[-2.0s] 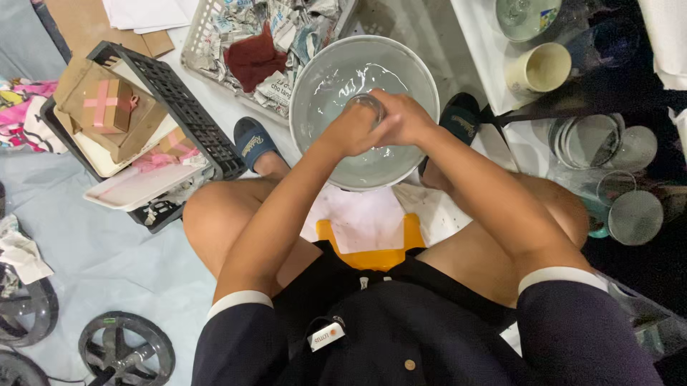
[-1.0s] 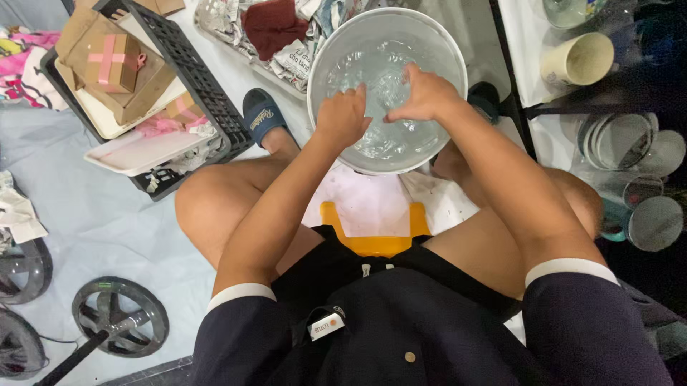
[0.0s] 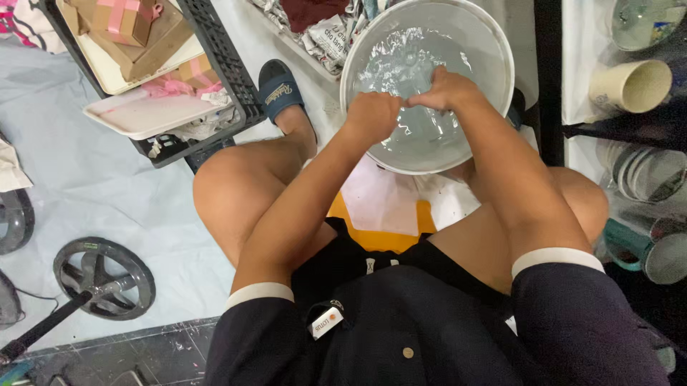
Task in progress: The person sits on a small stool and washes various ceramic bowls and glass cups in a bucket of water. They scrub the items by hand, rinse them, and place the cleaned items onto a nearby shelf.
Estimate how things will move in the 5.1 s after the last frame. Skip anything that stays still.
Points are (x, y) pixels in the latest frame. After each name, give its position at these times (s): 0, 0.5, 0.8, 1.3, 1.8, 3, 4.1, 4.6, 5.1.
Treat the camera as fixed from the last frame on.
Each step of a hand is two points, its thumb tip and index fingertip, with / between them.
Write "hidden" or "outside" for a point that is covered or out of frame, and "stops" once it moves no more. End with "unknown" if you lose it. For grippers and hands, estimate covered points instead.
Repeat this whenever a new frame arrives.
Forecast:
tall clear glass: (427, 88) (428, 80) (415, 85) (425, 96) (425, 106) (423, 106) (442, 110) (418, 99) (416, 78)
left hand: (398, 123)/(397, 107) (398, 127)/(395, 115) (397, 110)/(394, 101) (447, 97)/(422, 97) (438, 148)/(415, 116) (426, 121)/(400, 113) (391, 133)/(385, 123) (388, 131)/(394, 124) (397, 128)/(394, 125)
right hand: (410, 108)/(440, 79) (412, 104)/(442, 64) (416, 115)/(428, 66) (411, 127)/(418, 77) (421, 133)/(416, 88) (420, 140)/(420, 85) (421, 102)/(423, 105) (406, 115)/(418, 101) (405, 112)/(417, 71)

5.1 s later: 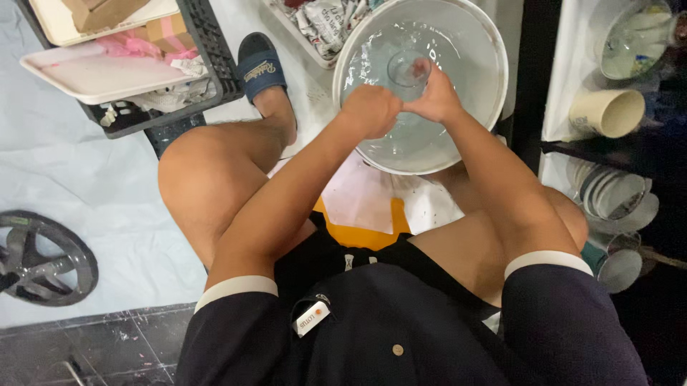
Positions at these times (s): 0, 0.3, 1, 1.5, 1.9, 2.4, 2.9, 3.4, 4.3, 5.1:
tall clear glass: (411, 73) (429, 85) (421, 105) (413, 100) (414, 94) (415, 102) (409, 90) (463, 86) (454, 56) hidden
left hand: (390, 122)/(387, 119) (439, 84)/(433, 75) (422, 141)/(399, 116) (440, 139)/(425, 104) (444, 108)/(412, 104) (427, 137)/(409, 110) (392, 72)/(384, 64) (390, 100)/(377, 83) (412, 106)/(401, 93) (545, 173)/(632, 140)
right hand: (397, 106)/(413, 66) (399, 100)/(415, 61) (402, 130)/(404, 82) (401, 116)/(401, 80) (400, 115)/(409, 77) (412, 125)/(410, 78) (395, 116)/(416, 80) (441, 60)/(435, 75) (434, 71)/(479, 12) unknown

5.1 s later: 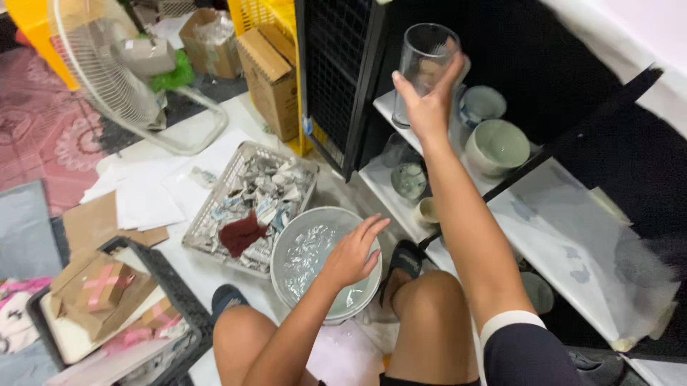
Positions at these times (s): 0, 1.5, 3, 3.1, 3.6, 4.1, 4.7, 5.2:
tall clear glass: (423, 75) (437, 77) hidden hidden hidden hidden hidden hidden
tall clear glass: hidden (620, 240) (301, 225) (307, 238) (317, 270) (316, 261) (322, 243) (318, 240)
left hand: (378, 252)/(385, 218) (448, 311)/(477, 283) (301, 214)/(303, 210) (306, 216)/(309, 219) (338, 273)/(318, 269) (330, 270)/(306, 256) (330, 257)/(315, 232) (321, 260)/(310, 228)
right hand: (397, 75)/(454, 40) (588, 219)/(659, 227) (325, 203)/(339, 168) (328, 209)/(330, 174) (324, 209)/(319, 188) (325, 213)/(322, 195) (336, 210)/(326, 202) (318, 230)/(313, 228)

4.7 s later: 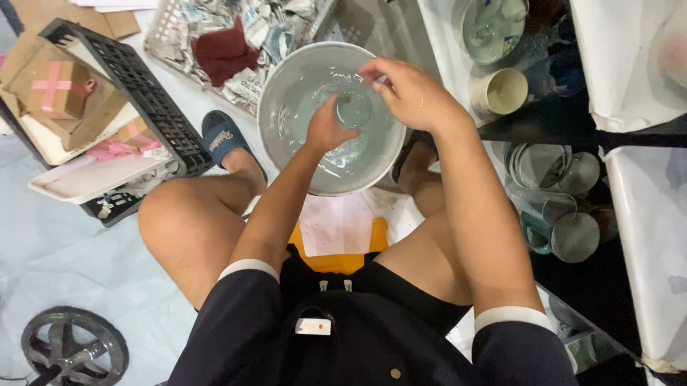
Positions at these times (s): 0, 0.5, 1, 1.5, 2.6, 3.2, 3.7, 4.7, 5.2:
tall clear glass: (350, 112) (342, 123) (332, 117) (323, 115) (326, 111) (301, 147) (331, 134) (329, 115) (323, 127)
left hand: (358, 133)/(344, 93) (343, 149)/(335, 99) (344, 138)/(335, 91) (335, 135)/(330, 92) (336, 135)/(302, 96) (330, 126)/(313, 136) (351, 113)/(343, 113) (338, 142)/(315, 87) (325, 153)/(311, 100)
right hand: (376, 87)/(364, 69) (343, 111)/(338, 105) (336, 125)/(331, 121) (327, 119)/(329, 119) (356, 120)/(342, 95) (357, 128)/(347, 94) (356, 119)/(353, 57) (344, 115)/(334, 98) (340, 138)/(329, 124)

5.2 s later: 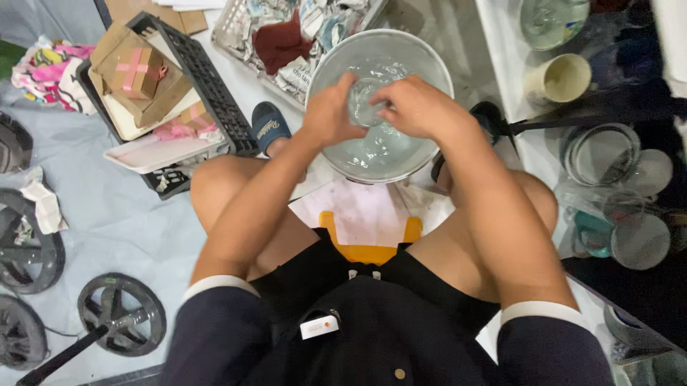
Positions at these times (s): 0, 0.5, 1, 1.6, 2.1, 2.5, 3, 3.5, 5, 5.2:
tall clear glass: (366, 104) (367, 107) (364, 111) (365, 112) (361, 108) (364, 96) (365, 101) (354, 129) (382, 119) (389, 107)
left hand: (365, 132)/(356, 79) (367, 124)/(363, 86) (365, 124)/(365, 88) (361, 124)/(365, 87) (363, 128)/(363, 86) (368, 121)/(351, 72) (372, 125)/(354, 89) (388, 130)/(368, 136) (379, 143)/(376, 103) (390, 132)/(381, 86)
right hand: (383, 113)/(372, 100) (367, 118)/(366, 117) (365, 115)/(363, 113) (359, 120)/(354, 115) (378, 118)/(369, 120) (397, 102)/(381, 97) (394, 109)/(387, 88) (402, 100)/(396, 75) (411, 94)/(397, 76) (413, 90)/(399, 80)

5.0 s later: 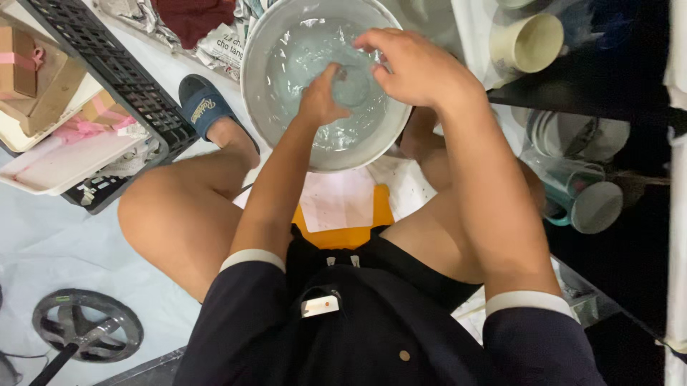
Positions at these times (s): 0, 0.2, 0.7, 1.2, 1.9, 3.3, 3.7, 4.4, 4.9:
tall clear glass: (350, 88) (357, 77) (330, 88) (324, 98) (333, 93) (317, 92) (302, 100) (327, 84) (301, 92)
left hand: (350, 116)/(342, 70) (361, 107)/(346, 52) (333, 118)/(319, 51) (331, 116)/(322, 75) (323, 115)/(326, 75) (329, 122)/(328, 56) (333, 106)/(332, 74) (339, 114)/(345, 58) (332, 122)/(331, 65)
right hand: (382, 69)/(363, 47) (385, 65)/(367, 53) (351, 95)/(332, 82) (336, 109)/(339, 107) (331, 102)/(327, 98) (363, 110)/(351, 76) (367, 110)/(358, 80) (370, 97)/(359, 64) (370, 101)/(363, 54)

